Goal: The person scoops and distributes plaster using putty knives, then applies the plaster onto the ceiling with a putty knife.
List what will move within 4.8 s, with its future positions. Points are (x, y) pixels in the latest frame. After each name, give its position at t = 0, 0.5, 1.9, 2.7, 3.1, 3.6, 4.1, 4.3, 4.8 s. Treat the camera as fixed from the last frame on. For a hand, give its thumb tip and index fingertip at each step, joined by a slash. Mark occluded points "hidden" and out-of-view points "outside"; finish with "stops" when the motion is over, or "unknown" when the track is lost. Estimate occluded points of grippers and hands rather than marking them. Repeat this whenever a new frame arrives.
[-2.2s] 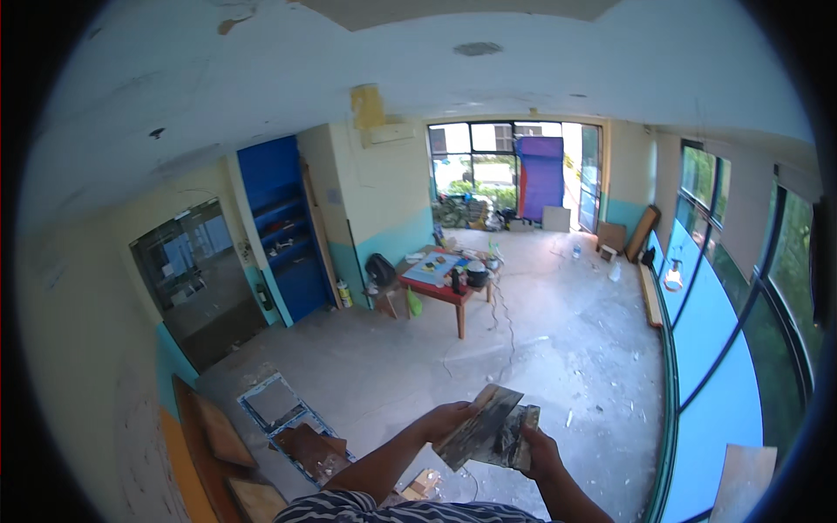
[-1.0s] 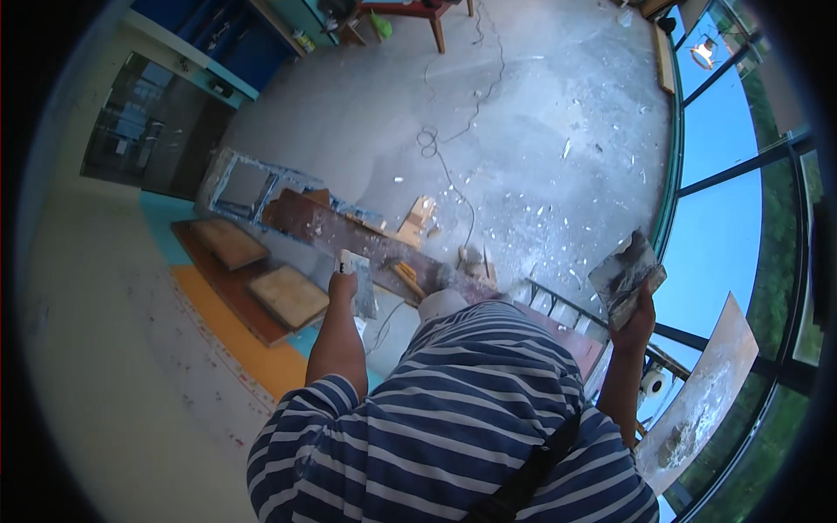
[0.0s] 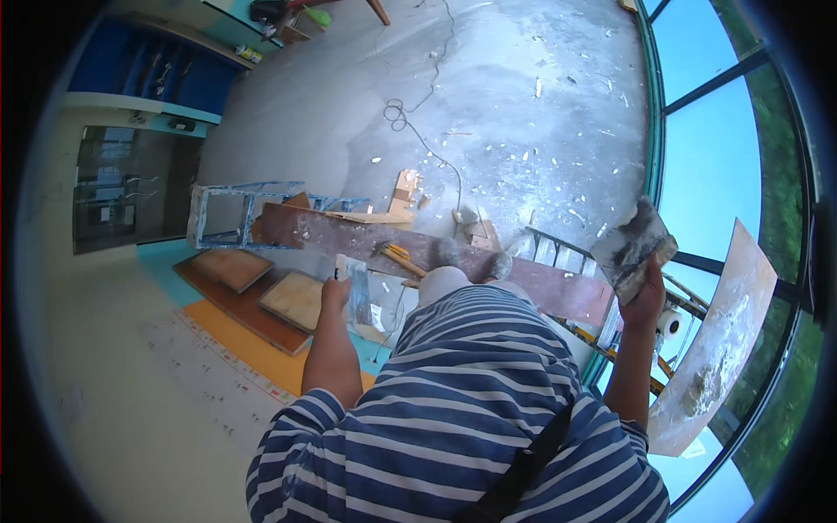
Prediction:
wide wooden-handled putty knife: (354, 288) (323, 295) (614, 208) (684, 363) (706, 363) (723, 379) (689, 238) (565, 168) (349, 257)
dark plaster-stained putty knife: (634, 251) (630, 247) (656, 384) (628, 424) (657, 411) (705, 391) (710, 301) (708, 285) (646, 242)
left hand: (349, 279)/(339, 283) (319, 287)/(310, 295) (619, 197)/(614, 190) (696, 354)/(694, 345) (712, 353)/(712, 348) (716, 356)/(725, 369) (660, 233)/(686, 241) (533, 175)/(553, 166) (344, 271)/(342, 260)
right hand: (655, 256)/(640, 233) (651, 253)/(637, 234) (660, 398)/(661, 390) (629, 440)/(629, 430) (657, 425)/(661, 414) (709, 403)/(714, 383) (723, 320)/(724, 291) (725, 302)/(724, 269) (673, 250)/(660, 220)

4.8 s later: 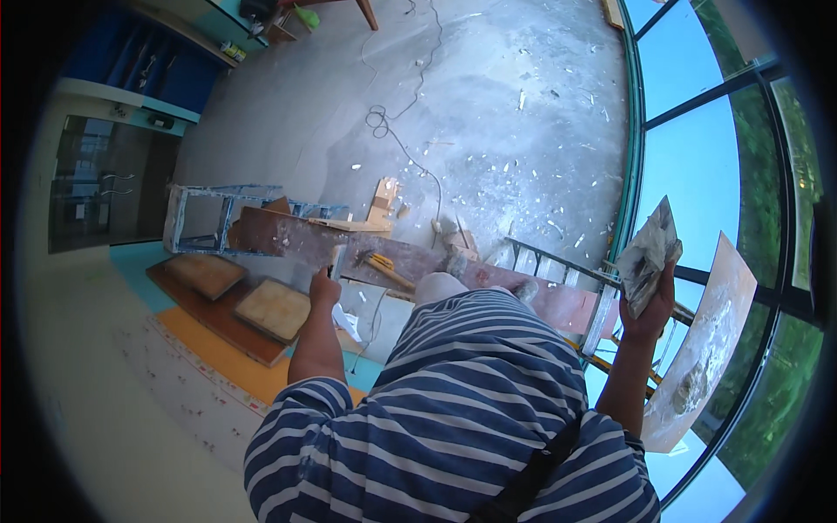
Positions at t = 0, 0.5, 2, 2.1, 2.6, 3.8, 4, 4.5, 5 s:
wide wooden-handled putty knife: (336, 265) (338, 288) (326, 318) (331, 318) (345, 337) (325, 338) (328, 339) (349, 350) (323, 260)
dark plaster-stained putty knife: (649, 256) (618, 239) (548, 187) (550, 186) (537, 182) (542, 182) (540, 182) (536, 188) (500, 171)
left hand: (331, 280)/(329, 268) (333, 304)/(332, 295) (324, 335)/(319, 324) (330, 334)/(326, 325) (344, 352)/(338, 343) (327, 357)/(321, 351) (331, 358)/(324, 350) (349, 364)/(342, 355) (323, 285)/(313, 275)
right hand: (673, 264)/(662, 236) (643, 241)/(627, 215) (575, 180)/(550, 168) (575, 179)/(549, 168) (562, 171)/(535, 165) (567, 174)/(542, 162) (566, 173)/(539, 164) (562, 177)/(534, 169) (528, 159)/(500, 151)

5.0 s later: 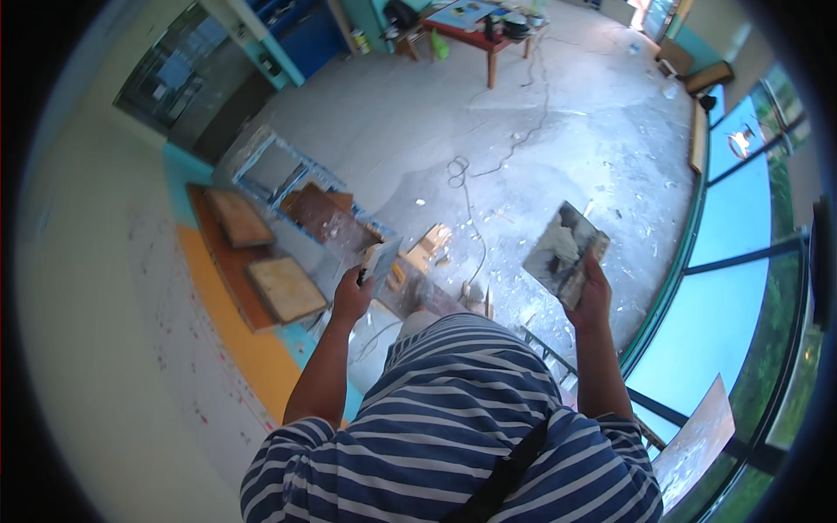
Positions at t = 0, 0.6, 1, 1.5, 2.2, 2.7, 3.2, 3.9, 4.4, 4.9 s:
wide wooden-handled putty knife: (381, 261) (448, 147) (459, 121) (463, 85) hidden hidden hidden hidden hidden hidden
dark plaster-stained putty knife: (565, 254) (571, 134) (585, 138) (561, 136) (545, 163) (554, 220) (542, 218) (552, 230) (551, 236) (543, 227)
left hand: (370, 282)/(364, 269) (428, 184)/(455, 169) (441, 163)/(469, 140) (428, 127)/(453, 104) unknown
right hand: (590, 252)/(571, 238) (589, 143)/(578, 130) (597, 156)/(589, 133) (592, 139)/(561, 115) (583, 165)/(555, 141) (578, 229)/(565, 213) (566, 225)/(553, 209) (575, 242)/(564, 220) (574, 248)/(564, 227) (565, 235)/(552, 218)

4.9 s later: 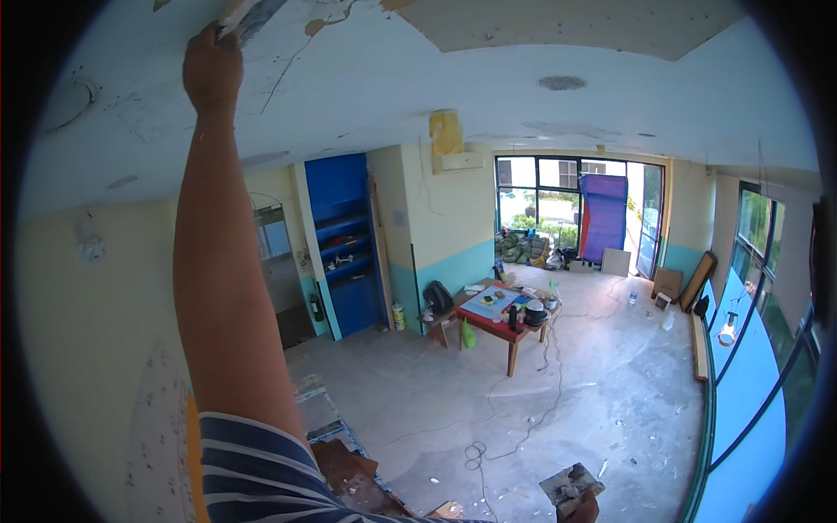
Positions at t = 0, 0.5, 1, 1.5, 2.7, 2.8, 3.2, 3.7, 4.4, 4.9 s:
wide wooden-handled putty knife: (251, 16) (236, 23) (474, 418) (429, 419) (483, 391) (481, 376) (412, 209) (401, 40) (421, 10) (385, 13)
dark plaster-stained putty knife: (570, 488) (563, 474) (517, 439) (520, 405) (548, 397) (533, 403) (558, 434) (632, 487) (679, 522) (674, 516)
left hand: (238, 29)/(220, 23) (237, 26)/(220, 19) (469, 396)/(473, 399) (419, 414)/(412, 406) (479, 414)/(477, 402) (474, 399)/(472, 387) (400, 238)/(387, 225) (395, 52)/(390, 49) (415, 13)/(423, 14) (388, 17)/(384, 13)
right hand: (588, 488)/(577, 480) (582, 473)/(570, 467) (542, 425)/(520, 422) (547, 397)/(530, 392) (526, 429)/(532, 408) (521, 428)/(521, 404) (566, 440)/(573, 424) (640, 486)/(650, 478) outside outside

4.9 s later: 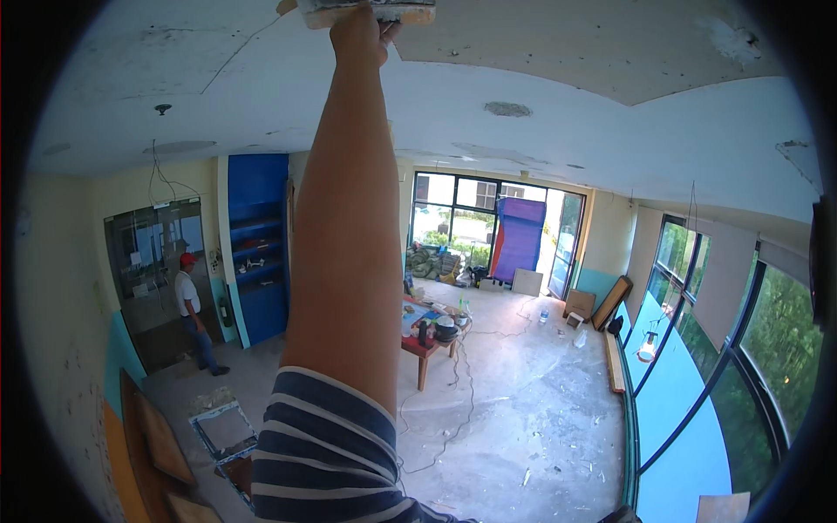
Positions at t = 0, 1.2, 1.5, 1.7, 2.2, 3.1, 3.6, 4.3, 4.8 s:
wide wooden-handled putty knife: (369, 9) (250, 36) (256, 20) (246, 69) (405, 440) (408, 453) (407, 430) (285, 96) (290, 3)
dark plaster-stained putty knife: (620, 516) (586, 511) (565, 503) (536, 481) (444, 462) (480, 418) (472, 436) (517, 468) (556, 486)
left hand: (371, 14)/(368, 9) (245, 56)/(218, 64) (244, 31)/(218, 27) (243, 79)/(216, 75) (399, 420)/(398, 420) (393, 470)/(408, 459) (394, 449)/(408, 439) (252, 115)/(254, 102) (267, 12)/(252, 2)
right hand: outside (590, 513)/(597, 507) (580, 500)/(580, 495) (560, 475)/(546, 467) (456, 444)/(434, 444) (504, 419)/(502, 410) (474, 444)/(479, 431) (533, 465)/(534, 455) (571, 484)/(580, 479)

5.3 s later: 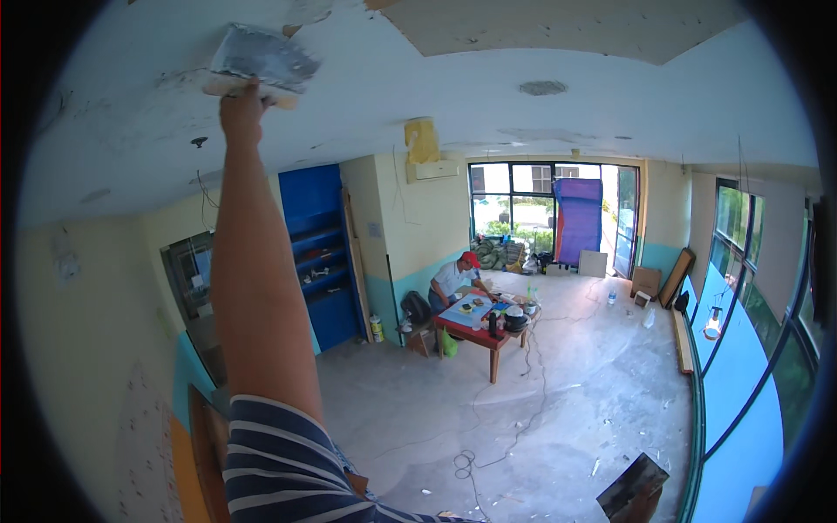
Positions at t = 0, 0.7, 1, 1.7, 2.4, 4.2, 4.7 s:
wide wooden-handled putty knife: (263, 65) (366, 29) (412, 77) (522, 445) (487, 428) (502, 451) (477, 452)
dark plaster-stained putty knife: (633, 486) (662, 518) (658, 517) (548, 472) (578, 455) (541, 483) (569, 455)
left hand: (250, 79)/(246, 85) (356, 42)/(364, 38) (400, 86)/(403, 85) (521, 430)/(520, 429) (476, 432)/(471, 421) (501, 427)/(501, 419) (474, 452)/(470, 437)
right hand: (645, 486)/(654, 478) (675, 522)/(682, 511) (675, 521)/(674, 513) (568, 455)/(548, 457) (601, 450)/(590, 443) (560, 463)/(542, 465) (595, 447)/(576, 443)

